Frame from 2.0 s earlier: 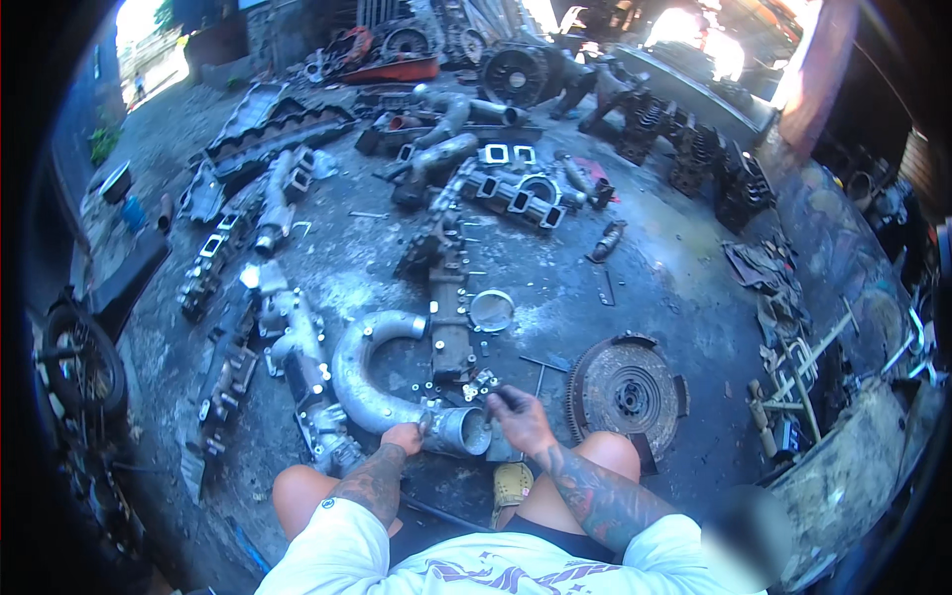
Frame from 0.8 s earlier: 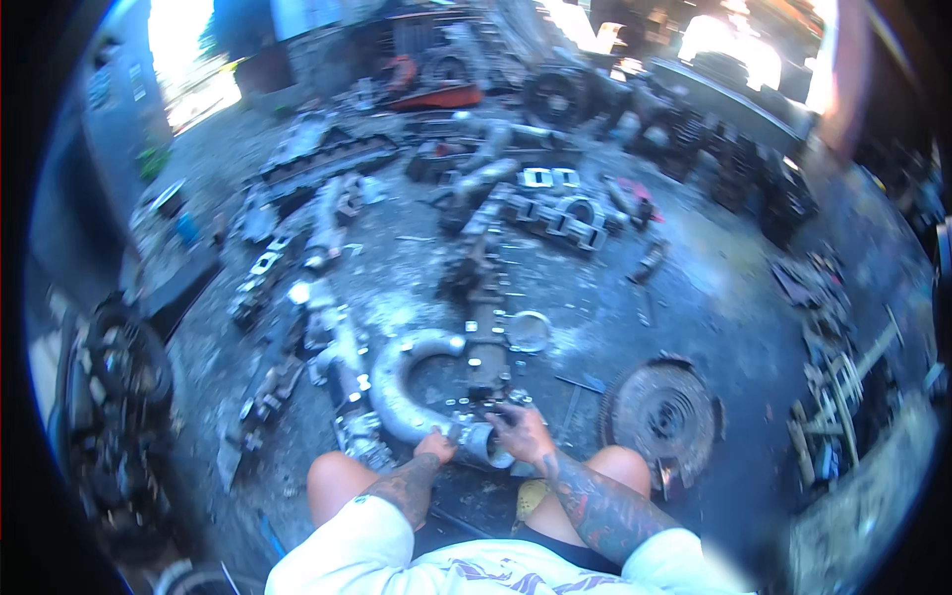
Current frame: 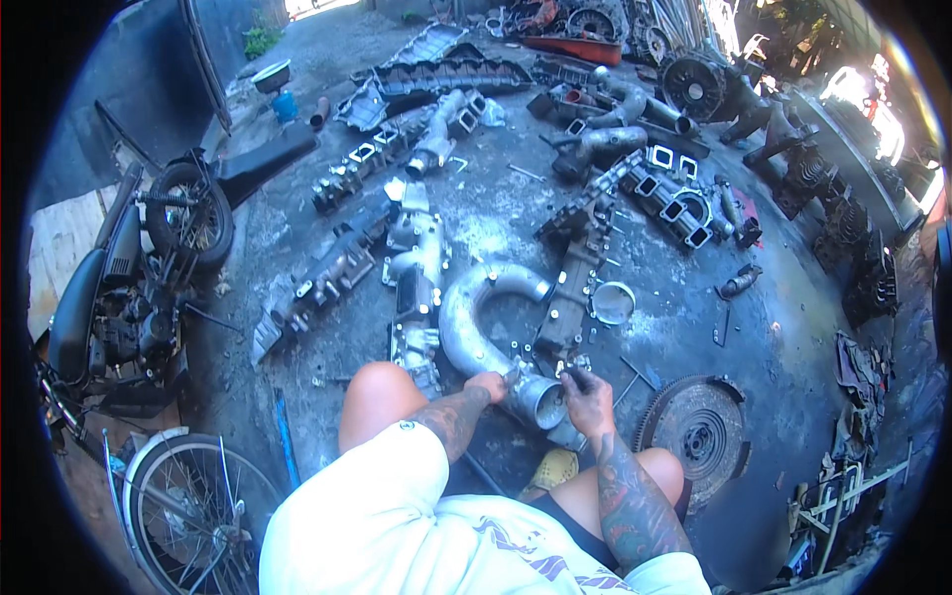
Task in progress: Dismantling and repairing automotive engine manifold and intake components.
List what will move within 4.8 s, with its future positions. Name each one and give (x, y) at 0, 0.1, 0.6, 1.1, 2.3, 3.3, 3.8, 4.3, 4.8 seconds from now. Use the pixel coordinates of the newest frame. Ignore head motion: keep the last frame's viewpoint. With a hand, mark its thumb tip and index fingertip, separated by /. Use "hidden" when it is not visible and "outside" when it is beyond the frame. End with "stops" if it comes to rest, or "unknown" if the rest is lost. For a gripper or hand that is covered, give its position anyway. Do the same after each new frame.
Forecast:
left hand: (509, 387)/(499, 381) (509, 385)/(499, 379) (507, 388)/(500, 378) (509, 382)/(497, 382) (506, 376)/(492, 379) (499, 379)/(492, 368) (517, 369)/(513, 361) (517, 367)/(513, 363) (503, 381)/(506, 368)
right hand: (568, 377)/(572, 376) (566, 378)/(570, 376) (565, 378)/(567, 375) (564, 377)/(567, 373) (555, 372)/(561, 364) (556, 375)/(559, 373) (559, 381)/(562, 377) (551, 395)/(557, 391) (551, 379)/(547, 386)

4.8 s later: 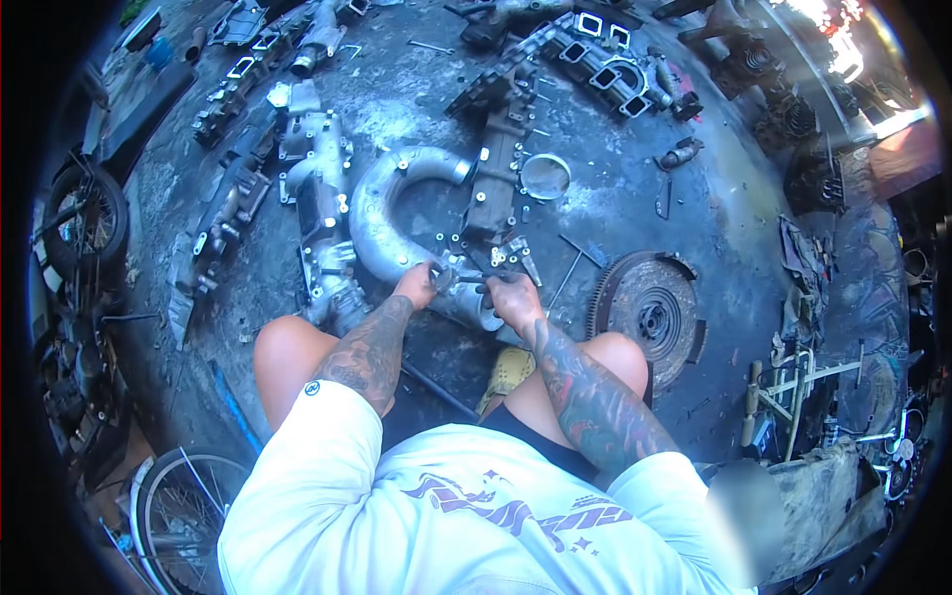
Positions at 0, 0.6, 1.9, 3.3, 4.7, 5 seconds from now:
silver open-end wrench: (439, 275) (438, 270) (449, 261) stops
left hand: (436, 284)/(436, 269) (430, 292)/(441, 262) (450, 257)/(437, 265) (449, 274)/(444, 262) (453, 261)/(441, 269) (453, 263)/(441, 270)
right hand: (491, 278)/(487, 286) (468, 284)/(464, 295) (486, 260)/(491, 256) (508, 260)/(511, 262) (491, 269)/(500, 266) (490, 269)/(499, 264)

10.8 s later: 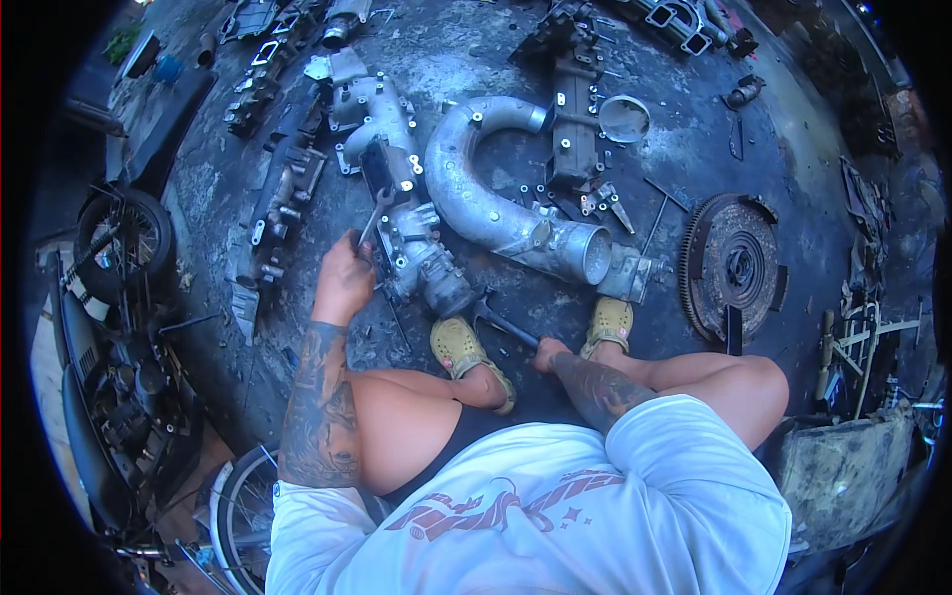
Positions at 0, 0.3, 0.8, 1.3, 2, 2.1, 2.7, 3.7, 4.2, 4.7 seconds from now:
silver open-end wrench: (372, 220) (384, 211) (396, 213) (378, 229) (306, 217) (300, 218) (332, 231) (400, 246) (291, 221) (290, 231)
black-handled claw hammer: (509, 327) (517, 320) (702, 289) (697, 304) (609, 134) (563, 194) (560, 242) (549, 259) outside (558, 256)
left hand: (367, 244)/(363, 241) (378, 228)/(373, 228) (391, 231)/(388, 239) (375, 247)/(373, 253) (333, 244)/(325, 246) (325, 245)/(319, 248) (344, 265)/(339, 260) (389, 268)/(387, 255) (315, 246)/(312, 240) (315, 258)/(313, 250)
right hand: (536, 361)/(542, 341) (543, 346)/(552, 328) (659, 315)/(654, 314) (659, 315)/(653, 315) (621, 189)/(629, 160) (590, 227)/(593, 196) (594, 267)/(605, 254) (588, 272)/(597, 258) (525, 111)/(535, 93) (599, 273)/(610, 257)

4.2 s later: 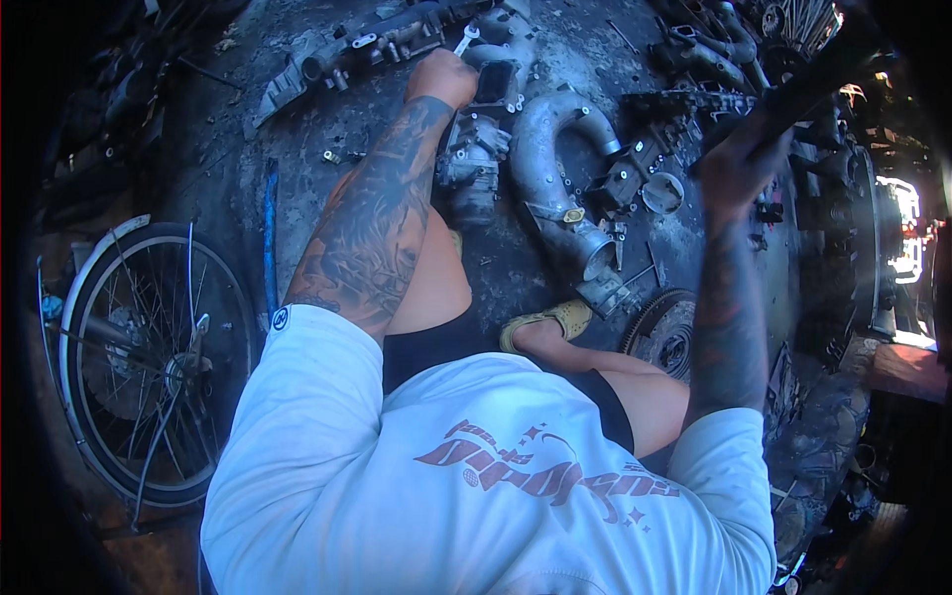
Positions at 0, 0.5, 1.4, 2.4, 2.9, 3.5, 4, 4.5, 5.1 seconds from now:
silver open-end wrench: (463, 45) (458, 49) (460, 31) (520, 49) (455, 29) (488, 34) (455, 21) (417, 22) (523, 164)
black-handled claw hammer: (796, 92) (613, 223) (715, 100) (597, 215) (624, 254) (605, 233) (619, 134) (613, 246) (657, 295)
left hand: (464, 75)/(454, 72) (458, 82)/(450, 78) (467, 66)/(453, 62) (520, 77)/(505, 75) (459, 35)/(465, 45) (487, 40)/(499, 48) (474, 46)/(469, 51) (419, 42)/(415, 42) (515, 169)/(512, 163)
right hand: (734, 124)/(733, 122) (619, 261)/(629, 258) (672, 162)/(679, 155) (612, 245)/(621, 241) (625, 253)/(638, 246) (607, 271)/(616, 271) (628, 190)/(639, 188) (621, 284)/(630, 280) (659, 299)/(653, 303)

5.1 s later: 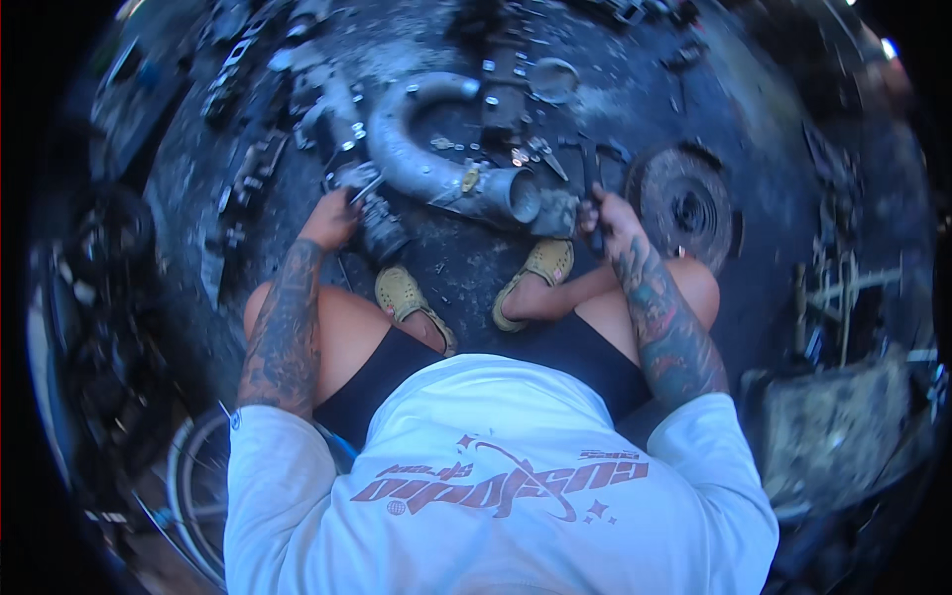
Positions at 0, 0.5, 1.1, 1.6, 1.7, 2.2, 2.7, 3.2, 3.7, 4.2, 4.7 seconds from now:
silver open-end wrench: (363, 190) (402, 213) (428, 191) (387, 180) (383, 182) (379, 176) (361, 154) (348, 146) (362, 174) (382, 182) (363, 156)
black-handled claw hammer: (592, 183) (587, 212) (532, 205) (591, 215) (636, 204) (701, 176) (643, 189) (481, 248) (503, 297) stops
left hand: (358, 202)/(357, 197) (401, 225)/(392, 221) (418, 200)/(414, 196) (377, 193)/(371, 190) (372, 195)/(367, 194) (369, 192)/(366, 192) (356, 174)/(350, 177) (353, 174)/(350, 173) (352, 195)/(349, 196) (369, 196)/(366, 195) (356, 181)/(353, 179)
right hand: (592, 187)/(587, 197) (605, 180)/(599, 185) (532, 242)/(532, 243) (575, 232)/(572, 243) (603, 224)/(597, 235) (667, 199)/(659, 206) (608, 215)/(603, 226) (498, 281)/(505, 280) (534, 261)/(538, 266) (564, 217)/(571, 228) (546, 170)/(564, 165)

